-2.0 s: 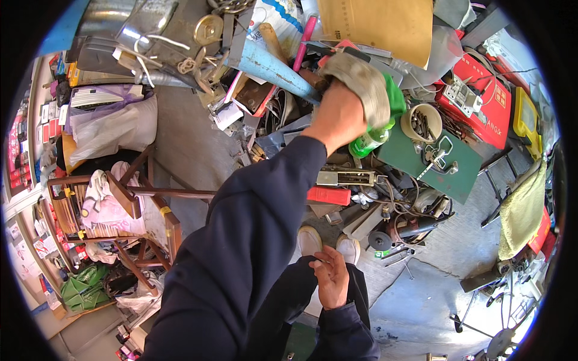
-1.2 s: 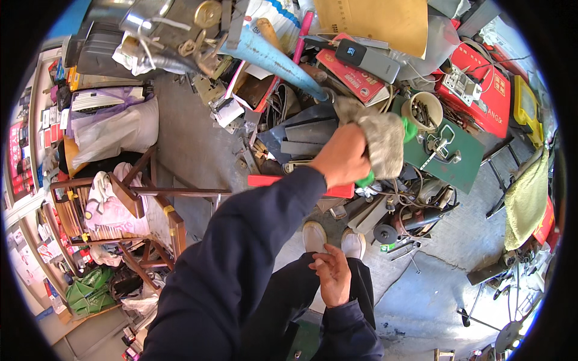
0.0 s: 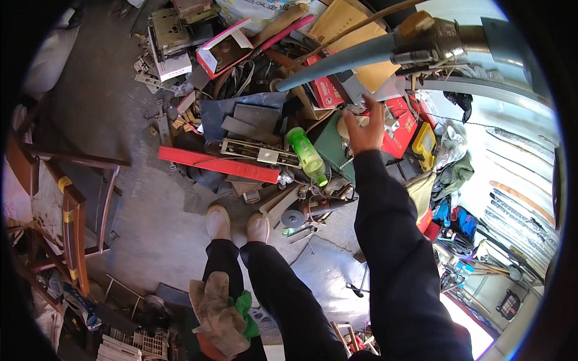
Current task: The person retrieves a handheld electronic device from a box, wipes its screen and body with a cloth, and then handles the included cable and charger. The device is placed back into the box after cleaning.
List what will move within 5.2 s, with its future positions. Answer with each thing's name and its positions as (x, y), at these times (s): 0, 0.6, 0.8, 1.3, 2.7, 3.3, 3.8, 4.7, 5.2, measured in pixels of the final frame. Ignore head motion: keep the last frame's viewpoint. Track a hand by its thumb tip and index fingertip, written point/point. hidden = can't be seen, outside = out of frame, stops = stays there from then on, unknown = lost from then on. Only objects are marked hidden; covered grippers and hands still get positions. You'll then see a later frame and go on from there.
beige cloth: (217, 313) (221, 308) (232, 307) (228, 321) hidden hidden hidden hidden hidden
green cloth: (245, 313) (252, 306) (261, 302) (262, 318) hidden hidden hidden hidden hidden
left hand: (235, 320)/(227, 307) (246, 325)/(242, 310) (256, 328)/(251, 314) (250, 332)/(236, 317) unknown
right hand: (345, 117)/(362, 102) (339, 128)/(356, 110) (290, 247)/(290, 239) (308, 327)/(308, 315) unknown

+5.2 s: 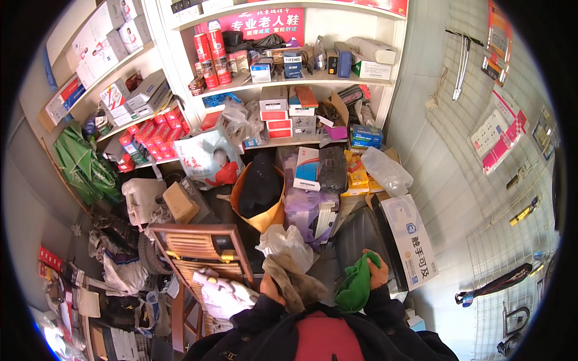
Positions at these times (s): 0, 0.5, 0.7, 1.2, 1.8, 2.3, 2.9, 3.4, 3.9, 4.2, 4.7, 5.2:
beige cloth: (294, 282) (297, 225) (300, 213) (312, 190) (285, 201) (293, 184) (297, 180) (307, 176) (308, 178) (288, 202) (259, 192) (251, 203)
green cloth: (356, 283) (394, 249) (416, 233) (409, 224) stops
white plastic bag with red print: (370, 50) (370, 50) (370, 50) (370, 50) (370, 50) (369, 49) (374, 44) (391, 89) (330, 149) (297, 171) (257, 157) (257, 171)
open rectangular cardboard box: hidden hidden hidden hidden hidden (383, 62) (387, 62) (417, 120) (364, 181) (343, 189) (331, 184) (352, 188)
black and orange handheld device: hidden hidden hidden hidden hidden hidden hidden hidden (360, 168) (337, 181) (327, 182) (350, 187)
left hand: (269, 263)/(284, 256) (280, 209)/(292, 204) (284, 201)/(291, 195) (298, 183)/(299, 177) (280, 189)/(281, 187) (283, 172)/(289, 173) (280, 173)/(284, 166) (291, 165)/(302, 164) (300, 161)/(308, 162) (267, 170)/(275, 168) (236, 168)/(242, 161) (232, 181)/(238, 174)
right hand: (366, 259)/(364, 252) (406, 227)/(405, 228) (420, 218)/(423, 216) (397, 202)/(403, 196) (389, 104)/(390, 99) (381, 63)/(386, 53) (384, 65)/(389, 57) (408, 129)/(413, 120) (357, 194)/(361, 181) (344, 211)/(348, 197) (367, 220)/(366, 208) (385, 227)/(386, 215)

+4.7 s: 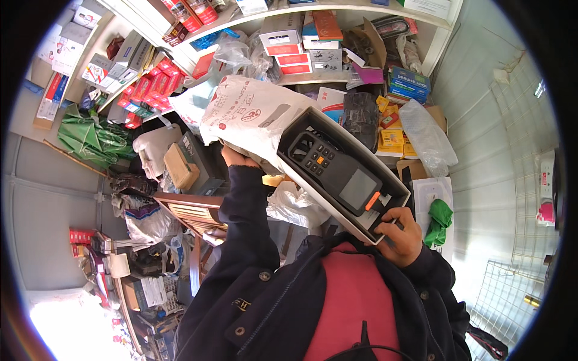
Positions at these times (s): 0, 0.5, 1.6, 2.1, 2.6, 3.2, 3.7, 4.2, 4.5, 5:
beige cloth: (257, 160) (249, 172) (320, 139) (306, 152) (337, 196) (355, 188) (354, 195) (355, 201) (359, 202) (362, 200)
white plastic bag with red print: (253, 116) (254, 133) (342, 109) (332, 114) (334, 123) stops
open rectangular cardboard box: (342, 175) (381, 179) (464, 233) (449, 214) (447, 211) (459, 262) (447, 261) stops
black and orange handheld device: (337, 171) (370, 177) (460, 237) (443, 215) (443, 212) (454, 265) (438, 261) (439, 258) stops
left hand: (227, 134)/(235, 121) (223, 150)/(232, 137) (315, 95)/(305, 94) (297, 117)/(305, 123) (327, 168)/(336, 172) (345, 166)/(356, 166) (344, 177)/(357, 177) (337, 178)/(355, 178) (345, 183)/(360, 181) (351, 180)/(365, 180)
right hand: (378, 238)/(379, 228) (400, 245)/(405, 235) (434, 276)/(444, 274) (424, 256)/(434, 253) (425, 252)/(435, 248) (420, 291)/(428, 293) (407, 281)/(413, 282) (427, 269)/(445, 271) (423, 271)/(446, 270) (422, 271)/(448, 266)

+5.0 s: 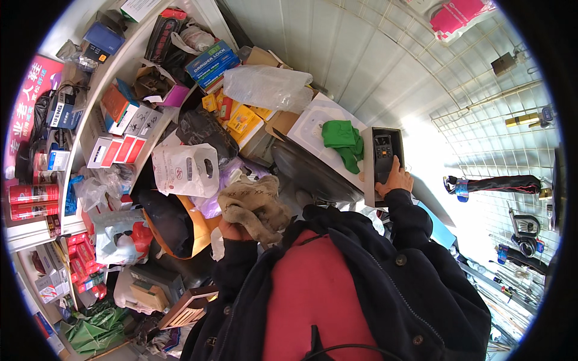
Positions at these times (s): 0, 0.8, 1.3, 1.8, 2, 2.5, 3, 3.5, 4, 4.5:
beige cloth: (254, 208) (259, 202) (246, 207) (271, 203) (277, 224) (272, 225) (328, 228) (373, 262) (395, 263) (392, 243)
black and orange handheld device: (384, 157) (352, 154) (282, 197) (308, 160) (316, 176) (320, 217) (359, 219) (402, 238) (421, 239) (419, 233)
left hand: (228, 207)/(240, 192) (245, 193)/(257, 179) (220, 201)/(234, 182) (255, 198)/(265, 171) (286, 231)/(277, 186) (275, 235)/(284, 228) (321, 270)/(329, 234) (362, 286)/(383, 258) (377, 287)/(402, 264) (372, 272)/(392, 249)
right hand: (379, 185)/(398, 157) (375, 193)/(384, 151) (318, 219)/(305, 165) (373, 144)/(328, 123) (371, 155)/(308, 140) (370, 212)/(312, 189) (388, 226)/(359, 204) (426, 245)/(399, 225) (443, 251)/(419, 227) (441, 248)/(419, 217)

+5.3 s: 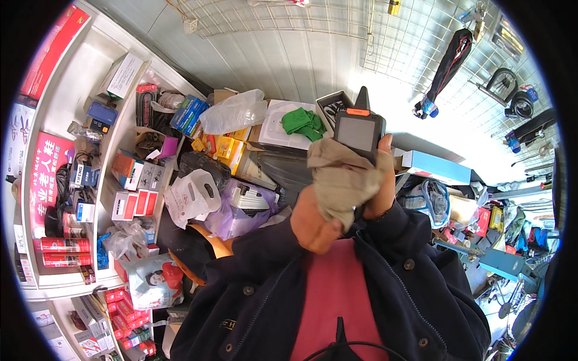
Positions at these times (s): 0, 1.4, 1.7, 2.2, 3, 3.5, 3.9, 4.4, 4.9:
beige cloth: (345, 179) (349, 161) (316, 171) (313, 201) (290, 213) (291, 207) (297, 200) (300, 181) (330, 197)
black and orange handheld device: (358, 144) (371, 167) (344, 183) (343, 198) (340, 184) (347, 194) (349, 197) (353, 202) (362, 202)
left hand: (341, 221)/(358, 186) (351, 209)/(362, 181) (315, 207)/(318, 169) (323, 234)/(321, 191) (307, 224)/(299, 192) (315, 229)/(310, 197) (310, 232)/(318, 193) (283, 190)/(290, 166) (340, 213)/(344, 190)
right hand: (392, 137)/(343, 134) (388, 160)/(356, 140) (330, 205)/(353, 143) (337, 211)/(354, 151) (346, 210)/(354, 152) (346, 228)/(332, 170) (347, 232)/(333, 200) (362, 233)/(336, 199) (381, 214)/(336, 193)

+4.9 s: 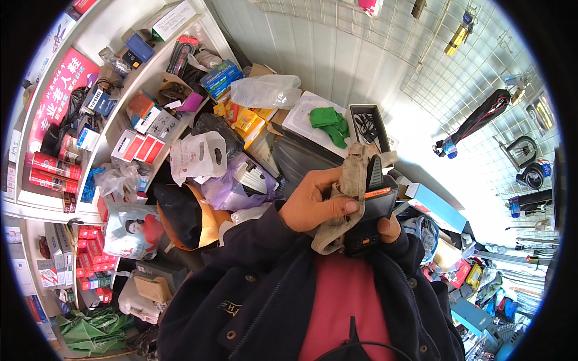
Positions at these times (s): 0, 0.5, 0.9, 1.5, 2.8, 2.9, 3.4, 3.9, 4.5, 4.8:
beige cloth: (350, 191) (313, 176) (341, 178) (322, 173) (354, 196) (352, 193) (325, 184) (336, 191) (334, 189) (342, 169)
black and orange handheld device: (372, 208) (372, 207) (361, 213) (374, 209) (388, 192) (386, 192) (383, 198) (391, 194) (393, 188) (384, 186)
left hand: (356, 208)/(363, 189) (303, 156)/(322, 142) (339, 175)/(355, 158) (306, 149)/(333, 136) (331, 194)/(348, 170) (333, 196)/(349, 179) (317, 161)/(328, 154) (326, 178)/(337, 175) (299, 162)/(323, 156) (331, 175)/(347, 152)
right hand: (389, 223)/(348, 193) (413, 206)/(348, 193) (376, 227)/(345, 195) (406, 214)/(357, 179) (414, 170)/(386, 160) (412, 170)/(385, 161) (408, 178)/(381, 165) (416, 172)/(390, 162) (422, 170)/(392, 155) (415, 173)/(380, 157)

